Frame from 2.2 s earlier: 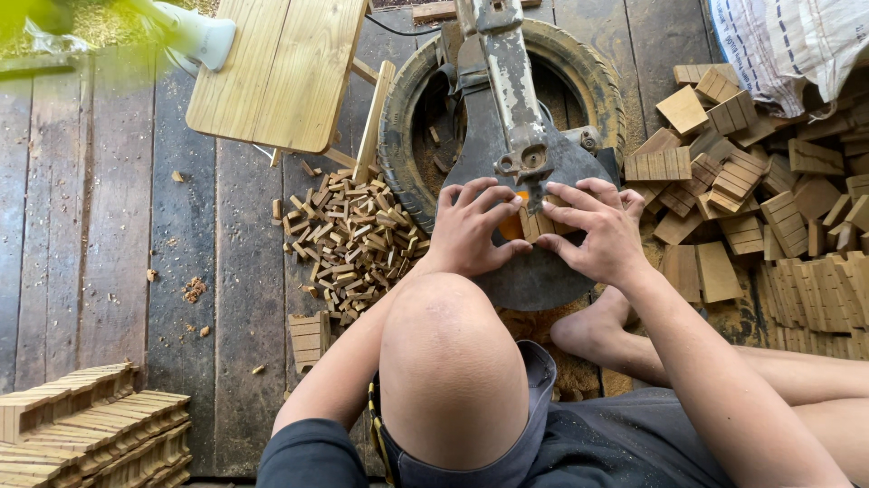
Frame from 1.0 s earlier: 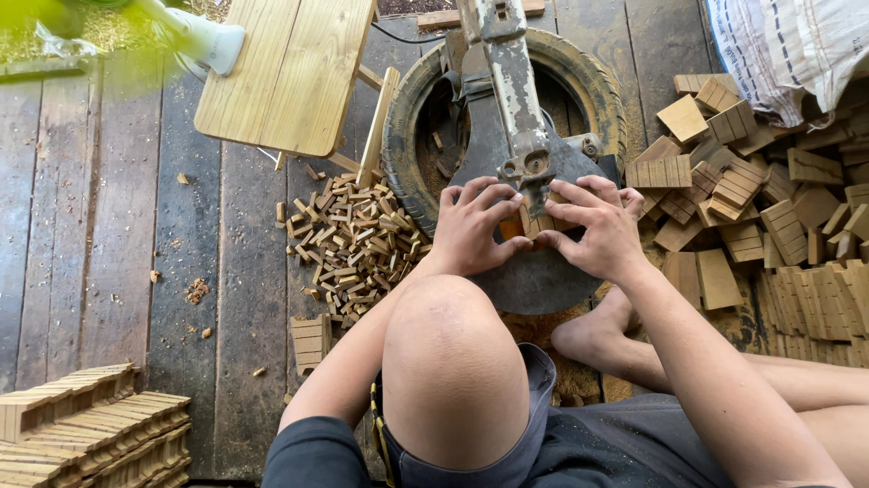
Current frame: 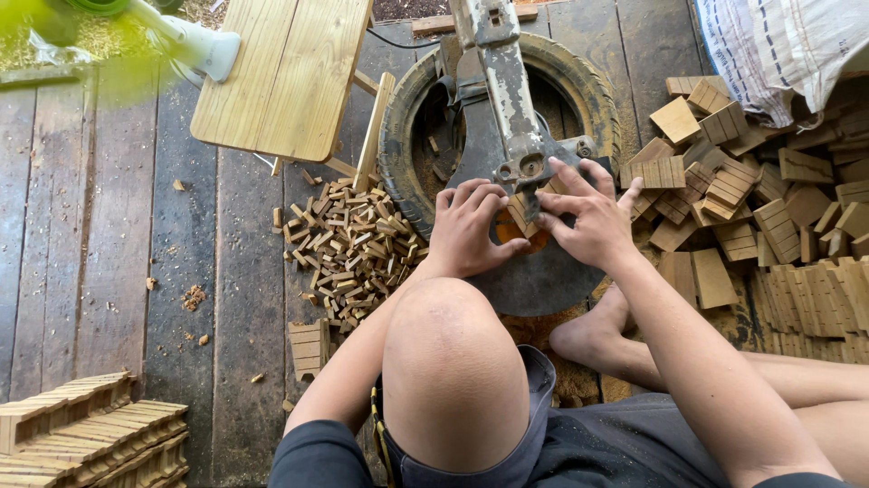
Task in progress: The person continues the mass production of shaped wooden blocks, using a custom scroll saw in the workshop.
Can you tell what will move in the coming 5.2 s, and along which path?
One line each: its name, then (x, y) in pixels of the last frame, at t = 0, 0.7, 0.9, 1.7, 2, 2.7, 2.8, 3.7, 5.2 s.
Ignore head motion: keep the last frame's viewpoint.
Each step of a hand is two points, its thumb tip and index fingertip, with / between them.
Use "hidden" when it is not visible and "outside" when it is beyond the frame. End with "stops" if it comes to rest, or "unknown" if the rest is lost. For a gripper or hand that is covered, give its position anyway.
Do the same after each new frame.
grooved wooden block: (532, 211) (519, 208) (518, 207) (573, 222) (555, 262) (539, 257) (539, 257) (537, 249) (536, 234)
left hand: (524, 244)/(506, 204) (516, 229)/(502, 195) (516, 228)/(501, 196) (463, 203)/(454, 186) (517, 262)/(507, 229) (517, 260)/(518, 238) (517, 260)/(518, 238) (516, 255)/(515, 232) (518, 251)/(518, 216)
right hand: (536, 218)/(531, 195) (539, 206)/(538, 192) (539, 205)/(537, 190) (589, 237)/(580, 209) (542, 291)/(550, 256) (530, 278)/(535, 249) (530, 278)/(535, 249) (526, 270)/(532, 244) (548, 257)/(536, 230)

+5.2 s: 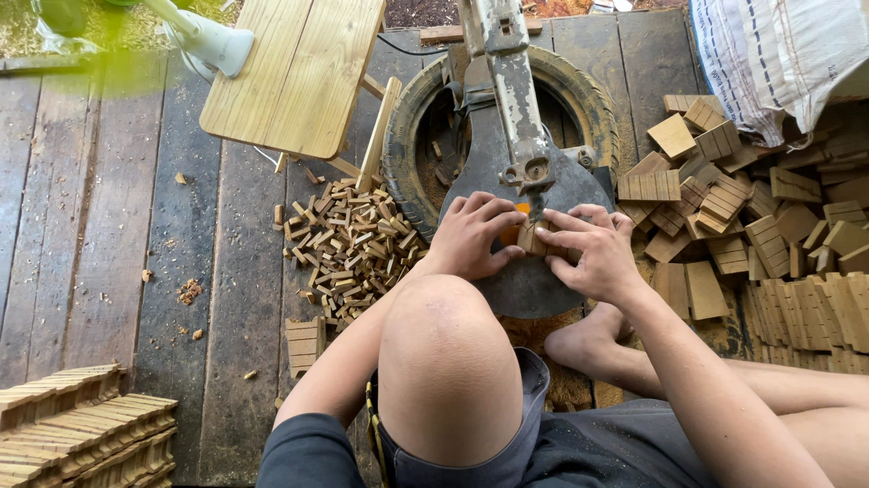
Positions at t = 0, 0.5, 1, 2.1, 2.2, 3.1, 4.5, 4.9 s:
grooved wooden block: (538, 237) (534, 234) (529, 224) (536, 220) (535, 223) (530, 215) (522, 206) (590, 176)
left hand: (520, 253)/(521, 219) (524, 250)/(518, 217) (519, 249)/(516, 215) (527, 245)/(523, 213) (526, 246)/(521, 214) (523, 247)/(503, 218) (514, 224)/(512, 195) (468, 251)/(461, 247)
right hand: (549, 261)/(537, 234) (535, 248)/(538, 226) (532, 244)/(535, 226) (539, 241)/(539, 223) (538, 241)/(539, 221) (533, 225)/(531, 207) (538, 200)/(538, 191) (581, 190)/(602, 159)

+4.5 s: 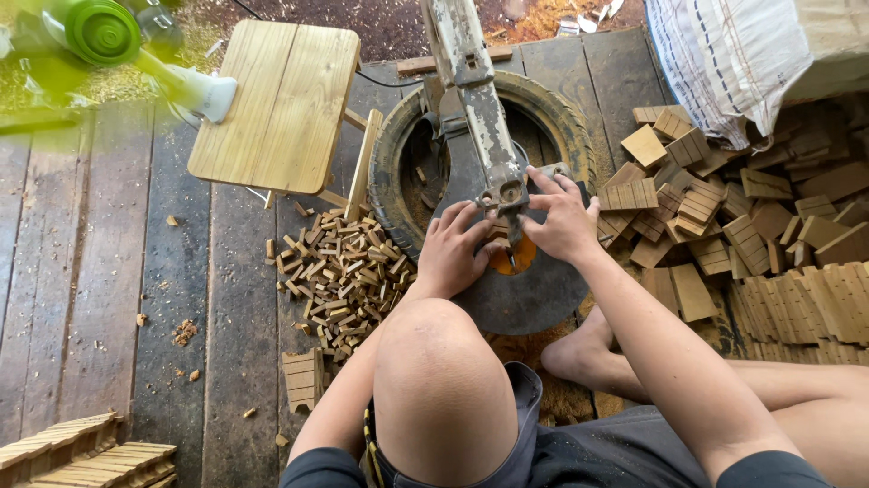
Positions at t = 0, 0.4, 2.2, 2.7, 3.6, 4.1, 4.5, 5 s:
grooved wooden block: (505, 228) (569, 194) hidden (303, 379) (285, 378) (297, 368) (294, 380) (294, 380)
grooved wooden block: (659, 290) (659, 290) (716, 304) (706, 302) (527, 294) (526, 281) (522, 281) (516, 276)
left hand: (499, 246)/(494, 219) (456, 276)/(448, 273) unknown
right hand: (520, 221)/(519, 213) (559, 209)/(576, 178) (652, 298)/(673, 267) (654, 293)/(684, 272) (550, 308)/(564, 296) (517, 299)/(531, 265) (515, 302)/(525, 270) (511, 302)/(519, 273)

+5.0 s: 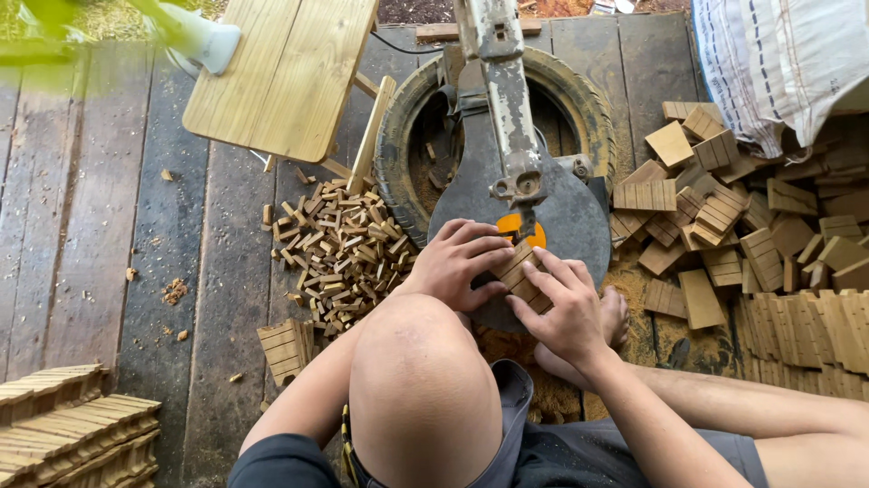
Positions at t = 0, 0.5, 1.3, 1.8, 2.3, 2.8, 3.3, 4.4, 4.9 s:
grooved wooden block: (524, 272) (522, 275) (523, 270) (522, 269) (526, 266) (531, 259) (530, 255) (530, 247) (528, 241)
left hand: (509, 287)/(512, 254) (506, 286)/(509, 256) (507, 283)/(507, 254) (507, 282)/(506, 255) (501, 276)/(506, 256) (509, 283)/(513, 235) (519, 278)/(514, 236) (516, 272)/(512, 228) (514, 269)/(511, 226)
right hand: (514, 295)/(526, 266) (510, 293)/(523, 264) (509, 287)/(522, 259) (511, 287)/(522, 260) (522, 287)/(523, 258) (538, 284)/(528, 254) (530, 273)/(529, 242) (529, 266)/(530, 237) (528, 262)/(530, 235)

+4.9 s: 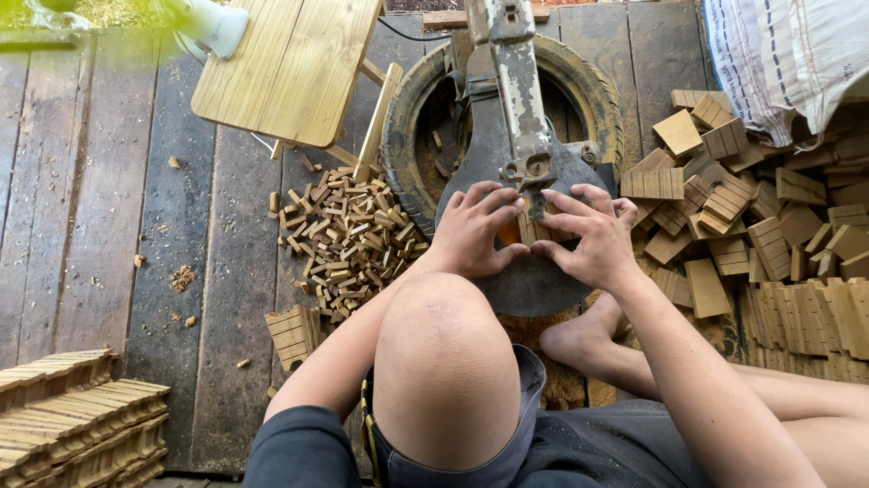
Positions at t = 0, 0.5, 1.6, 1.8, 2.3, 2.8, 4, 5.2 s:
grooved wooden block: (538, 224) (539, 219) (533, 211) (533, 210) (525, 208) (516, 203) (584, 209) (544, 261)
left hand: (524, 251)/(520, 209) (523, 247)/(521, 205) (523, 242)/(514, 198) (524, 241)/(510, 198) (510, 229)/(498, 209) (515, 226)/(492, 212) (416, 246)/(407, 237) (517, 264)/(514, 231)
right hand: (537, 245)/(539, 218) (536, 243)/(543, 217) (537, 226)/(543, 213) (535, 225)/(544, 215) (538, 217)/(533, 201) (542, 209)/(533, 197) (588, 228)/(580, 204) (528, 283)/(543, 248)

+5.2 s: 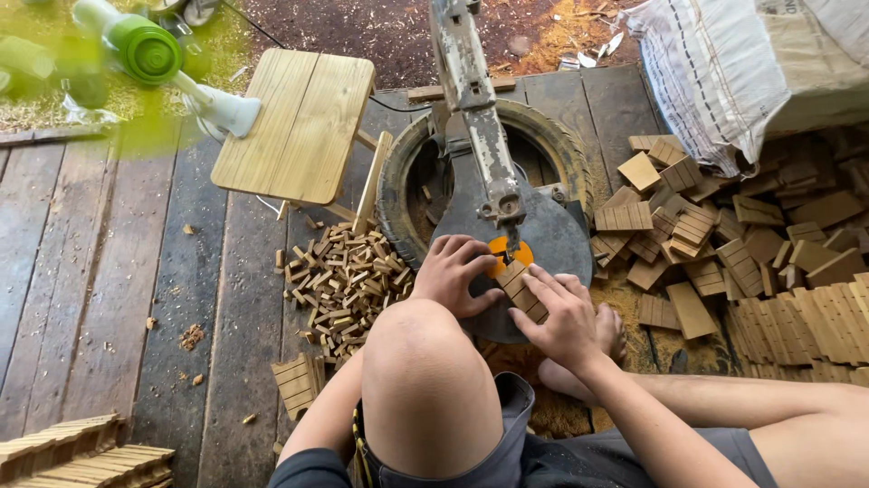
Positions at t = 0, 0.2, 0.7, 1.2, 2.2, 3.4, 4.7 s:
grooved wooden block: (524, 289) (518, 290) (519, 287) (518, 282) (517, 278) (515, 261) (512, 247)
left hand: (499, 292)/(493, 263) (499, 292)/(500, 263) (503, 290)/(500, 268) (502, 286)/(499, 268) (501, 284)/(496, 265) (509, 281)/(500, 252) (499, 268)/(491, 253)
right hand: (513, 311)/(523, 278) (508, 309)/(518, 278) (508, 303)/(517, 277) (509, 299)/(516, 274) (509, 295)/(515, 270) (518, 276)/(516, 253) (514, 253)/(516, 232)

